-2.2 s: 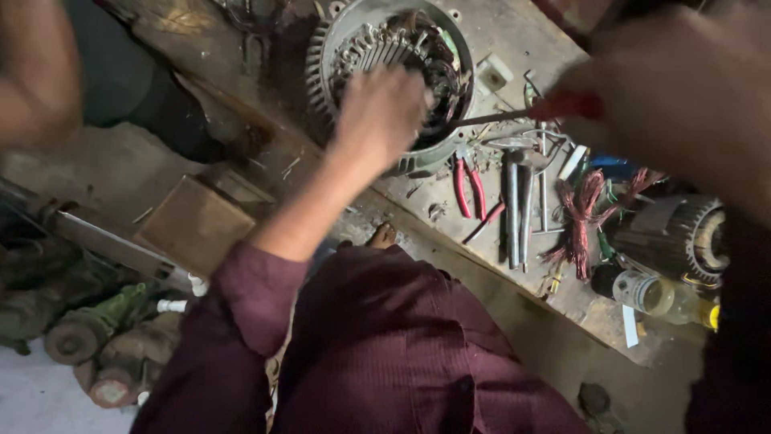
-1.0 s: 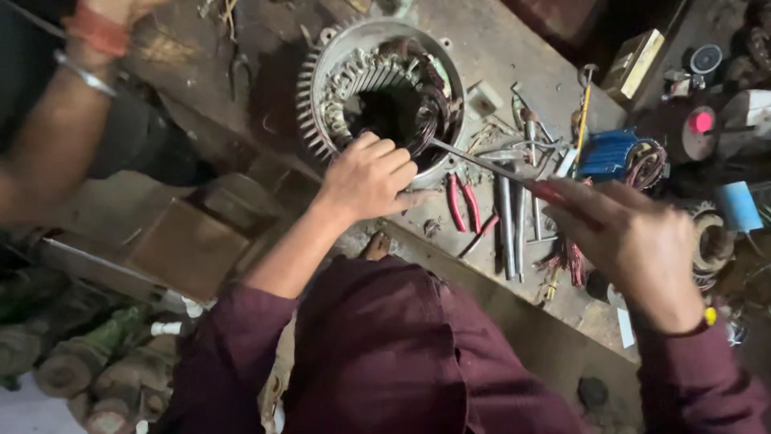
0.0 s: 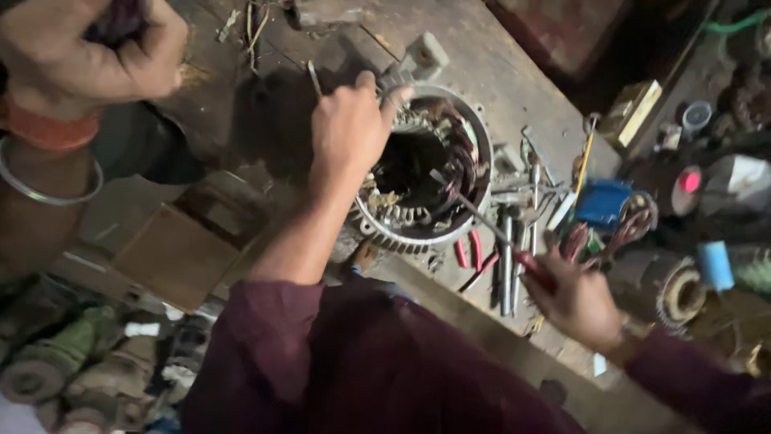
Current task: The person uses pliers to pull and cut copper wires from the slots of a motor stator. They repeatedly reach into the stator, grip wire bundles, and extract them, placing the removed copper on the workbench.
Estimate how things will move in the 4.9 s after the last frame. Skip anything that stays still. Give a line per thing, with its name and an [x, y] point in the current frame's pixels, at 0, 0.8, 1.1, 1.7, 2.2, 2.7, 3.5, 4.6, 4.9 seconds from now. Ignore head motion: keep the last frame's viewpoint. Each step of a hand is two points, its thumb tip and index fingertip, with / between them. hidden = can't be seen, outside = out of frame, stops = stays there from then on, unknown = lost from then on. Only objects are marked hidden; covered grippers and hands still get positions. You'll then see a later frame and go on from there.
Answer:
grey finned motor stator housing: [419, 166] [415, 180] [402, 200] [428, 233] [436, 218] stops
long red-handled screwdriver: [500, 236] [530, 256] [557, 252] [578, 291] stops
red-handled pliers: [467, 247] [467, 247] [467, 247] [467, 247] [494, 262] [458, 316] [440, 272] [464, 279] [477, 281]
copper coil bundle with paper insulation: [451, 193] [451, 193] [451, 193] [451, 193] [451, 193] [442, 227] [417, 194] [430, 208] [472, 217]
left hand: [411, 92]/[368, 96] [468, 235]/[428, 206] [466, 258]/[432, 225] [439, 279]/[420, 244] [490, 178]/[450, 178] [447, 254]/[436, 230] [452, 360]/[454, 337] [462, 312]/[459, 292] [502, 232]/[462, 217]
right hand: [529, 281]/[536, 268] [515, 277]/[527, 271] [531, 234]/[549, 227] [487, 261]/[486, 248] [497, 274]/[483, 274] [473, 329]/[451, 310] [404, 286]/[405, 269] [438, 290]/[420, 269] [447, 292]/[430, 266]

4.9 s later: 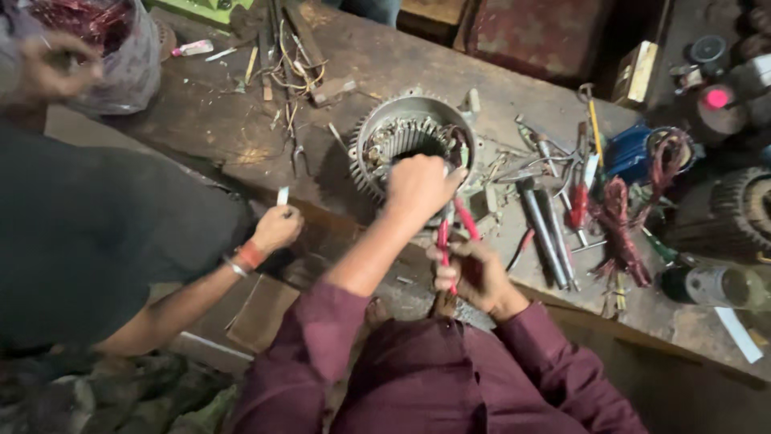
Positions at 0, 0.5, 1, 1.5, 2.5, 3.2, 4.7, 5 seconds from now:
grey finned motor stator housing: [413, 147] [413, 147] [413, 147] [413, 147] [413, 147] [413, 147] [388, 165] [395, 167]
long red-handled screwdriver: [579, 188] [579, 188] [579, 188] [579, 188] [579, 188] [562, 197] [426, 180] [421, 190]
red-handled pliers: [453, 211] [450, 239] [405, 238] [418, 269] [518, 249] [475, 234] stops
copper coil bundle with paper insulation: [443, 175] [432, 160] [423, 181] [443, 203] [229, 125] [229, 140] stops
left hand: [469, 174]/[436, 177] [428, 114]/[416, 127] [420, 189]/[414, 162] [452, 214]/[451, 191] [183, 84]/[182, 94] [411, 184]/[404, 176] [361, 116]/[338, 105] [367, 116]/[346, 112]
right hand: [452, 254]/[432, 239] [460, 287]/[460, 250] [426, 264]/[448, 229] [416, 270]/[438, 250] [514, 284]/[513, 291] [548, 222]/[567, 203] [461, 196]/[455, 186] [473, 205]/[466, 201]

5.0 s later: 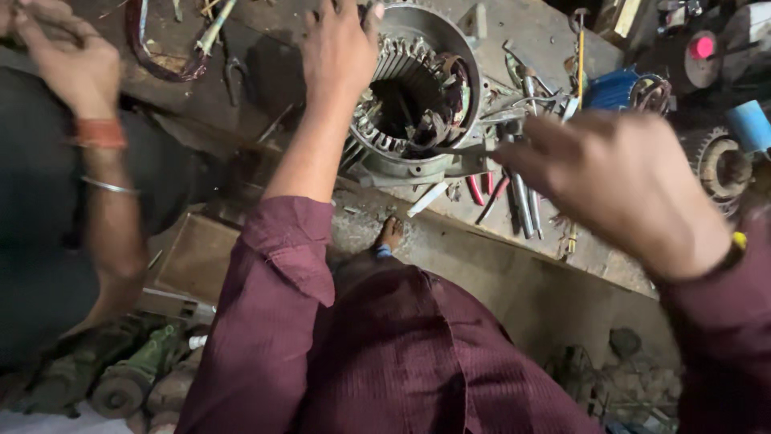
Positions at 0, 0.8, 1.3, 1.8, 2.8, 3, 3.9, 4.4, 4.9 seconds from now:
grey finned motor stator housing: [412, 90] [417, 83] [420, 86] [451, 87] [484, 114] stops
long red-handled screwdriver: [484, 151] [488, 174] [457, 182] [562, 186] [628, 185] stops
red-handled pliers: [478, 183] [478, 183] [478, 183] [478, 183] [467, 185] [462, 166] [459, 160] [546, 107] [530, 202]
copper coil bundle with paper insulation: [431, 135] [431, 135] [431, 135] [443, 126] [462, 111] [465, 104] [463, 112] outside outside
left hand: [378, 11]/[346, 1] [384, 12]/[356, 20] [377, 15]/[349, 24] [501, 120]/[462, 103] [463, 98]/[434, 112] [467, 100]/[438, 109] [470, 118]/[444, 135] [579, 61]/[540, 68] [273, 44]/[248, 46]
right hand: [539, 171]/[525, 161] [508, 225]/[524, 223] [440, 192]/[452, 185] [542, 208]/[553, 206] [498, 215]/[479, 210] [492, 195]/[469, 189] [452, 204]/[440, 178] [524, 211]/[489, 156] [512, 227]/[523, 197]

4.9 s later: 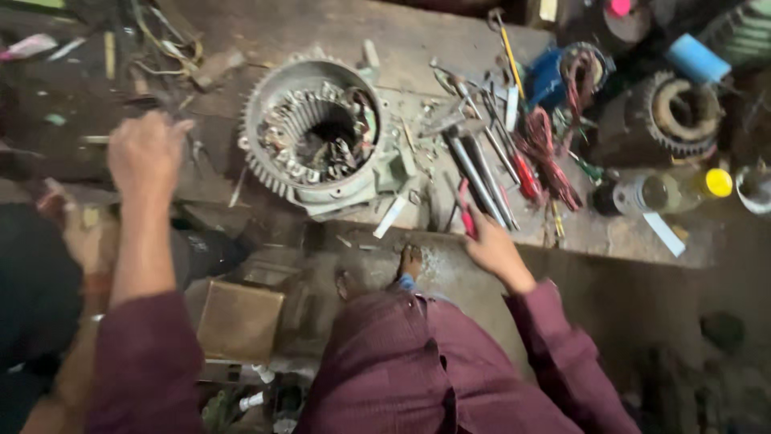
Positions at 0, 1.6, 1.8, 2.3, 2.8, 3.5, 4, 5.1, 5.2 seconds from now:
grey finned motor stator housing: [313, 130] hidden [296, 128] [303, 132] [311, 126] [292, 132] stops
long red-handled screwdriver: [518, 159] [396, 132] [358, 131] [400, 202] [411, 211] [493, 156] stops
red-handled pliers: [465, 207] [395, 191] [395, 191] [395, 191] [395, 191] [395, 191] [409, 166] [483, 214] [478, 214]
copper coil bundle with paper insulation: [147, 106] [126, 148] stops
copper coil bundle with paper insulation: hidden [320, 145] [320, 145] [320, 145] [320, 145] [329, 123] [347, 117] [363, 131] [302, 91]
right hand: [463, 237]/[467, 204] [399, 143]/[410, 121] [344, 135]/[356, 115] [404, 233]/[410, 209] [386, 217]/[397, 212] [467, 185]/[481, 174] [415, 191]/[422, 183] [477, 232]/[480, 233] [469, 226]/[477, 221]

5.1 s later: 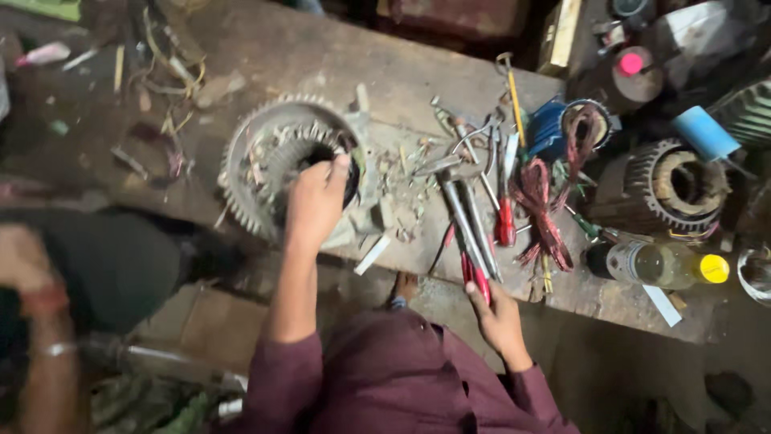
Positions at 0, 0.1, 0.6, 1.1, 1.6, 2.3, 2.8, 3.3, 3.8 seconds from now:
grey finned motor stator housing: [295, 169] [295, 169] [295, 169] [295, 169] [271, 158] [265, 167] [252, 168] [299, 147] [294, 150]
long red-handled screwdriver: [504, 203] [504, 203] [504, 203] [505, 193] [416, 94] [452, 119] [393, 202] [349, 194] [354, 211]
red-handled pliers: [473, 268] [468, 268] [413, 200] [395, 222] stops
copper coil bundle with paper insulation: [347, 178] [288, 136] [72, 36] [71, 99] [69, 172] [69, 172] [69, 172] hidden hidden
left hand: [343, 156]/[337, 174] [318, 160]/[313, 175] [111, 64]/[93, 66] [179, 125]/[157, 109] [300, 207]/[286, 210] [263, 219]/[255, 212] [246, 188]/[256, 184] [249, 110]/[230, 101] [245, 112]/[231, 96]
right hand: [471, 281]/[476, 281] [463, 274]/[473, 269] [432, 220]/[455, 210] [489, 217]/[506, 204] [400, 119]/[402, 104] [409, 158]/[427, 138] [392, 218]/[389, 196] [358, 195]/[348, 186] [361, 228]/[365, 204]

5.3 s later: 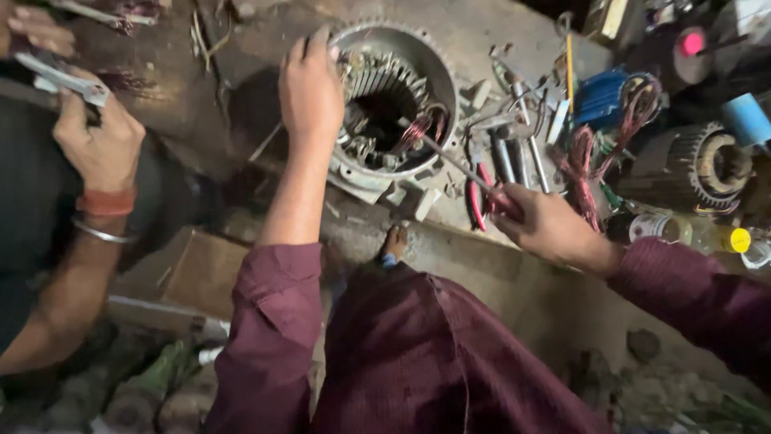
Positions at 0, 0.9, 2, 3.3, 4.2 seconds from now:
grey finned motor stator housing: [388, 102] [372, 98] stops
long red-handled screwdriver: [476, 180] [454, 186] [540, 119] stops
red-handled pliers: [478, 190] [478, 190] [464, 170] [463, 179] [448, 165]
copper coil bundle with paper insulation: [422, 128] [422, 128] [430, 127] [432, 116] [444, 110]
left hand: [328, 56]/[320, 32] [362, 56]/[351, 43] [411, 118]/[397, 122] [416, 112]/[395, 127] [465, 115]/[423, 133]
right hand: [497, 222]/[503, 210] [469, 204]/[478, 188] [485, 195]/[465, 183] [481, 199]/[454, 191] [445, 180]/[451, 158]

